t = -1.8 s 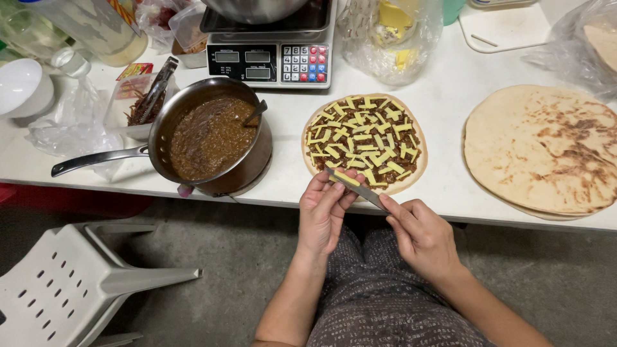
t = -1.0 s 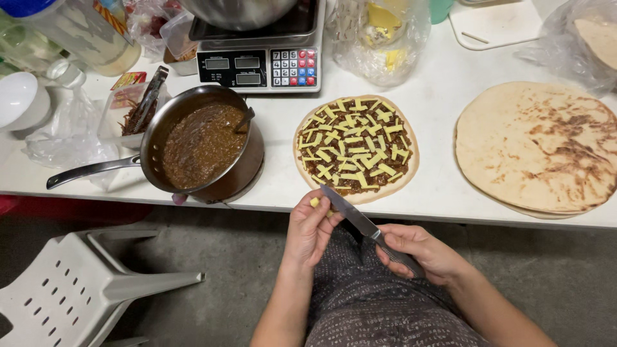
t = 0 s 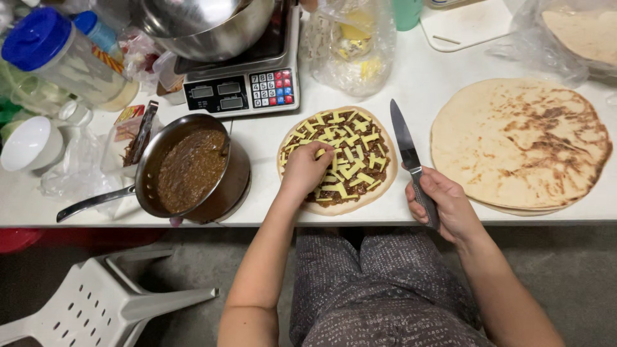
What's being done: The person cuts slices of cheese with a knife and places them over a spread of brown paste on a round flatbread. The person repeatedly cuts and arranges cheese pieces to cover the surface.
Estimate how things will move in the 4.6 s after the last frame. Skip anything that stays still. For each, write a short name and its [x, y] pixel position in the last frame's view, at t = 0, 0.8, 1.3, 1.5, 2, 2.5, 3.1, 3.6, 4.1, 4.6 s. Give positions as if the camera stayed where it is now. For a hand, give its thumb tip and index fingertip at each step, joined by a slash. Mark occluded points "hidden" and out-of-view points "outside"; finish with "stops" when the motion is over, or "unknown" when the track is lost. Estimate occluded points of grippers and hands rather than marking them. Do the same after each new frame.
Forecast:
kitchen knife with dark handle: [413, 166] [385, 185] [355, 215] [355, 219] [353, 223] [350, 219] [357, 204] [367, 217] [394, 196] [418, 170]
small stick of yellow cheese: [316, 183] [315, 167] [317, 186] [317, 190] [316, 196] [314, 196] [322, 183] [327, 195] [333, 168] hidden
thin yellow cheese slice: hidden hidden hidden hidden hidden hidden [309, 186] [314, 186] [316, 165] [329, 132]
left hand: [330, 154]/[329, 152] [309, 158]/[324, 147] [314, 188]/[325, 162] [316, 192]/[326, 165] [314, 201]/[323, 173] [311, 199]/[322, 176] [315, 187]/[322, 162] [324, 185]/[330, 178] [331, 164]/[338, 159] [338, 136]/[337, 132]
right hand: [426, 177]/[409, 172] [396, 203]/[386, 190] [368, 236]/[359, 209] [368, 240]/[360, 213] [366, 244]/[355, 216] [365, 239]/[354, 214] [370, 223]/[362, 198] [382, 226]/[366, 223] [408, 208]/[392, 207] [427, 181]/[411, 174]

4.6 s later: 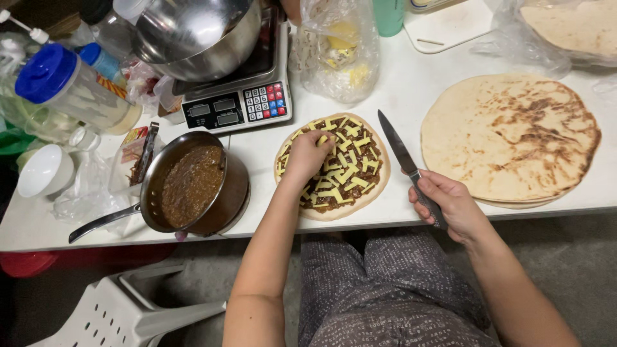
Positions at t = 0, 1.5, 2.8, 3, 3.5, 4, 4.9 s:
kitchen knife with dark handle: [412, 171] [353, 205] [342, 204] [344, 202] [354, 213] [370, 215] [412, 161]
small stick of yellow cheese: hidden [313, 174] [312, 181] [313, 181] [314, 195] [329, 195] hidden
left hand: [332, 142]/[332, 139] [307, 172]/[314, 155] [304, 183]/[310, 169] [304, 182]/[310, 168] [309, 184]/[316, 171] [320, 185]/[324, 178] [342, 153]/[346, 148]
right hand: [422, 181]/[406, 175] [360, 220]/[352, 196] [354, 220]/[342, 197] [354, 215]/[341, 192] [365, 223]/[352, 212] [385, 221]/[368, 218] [419, 175]/[408, 168]

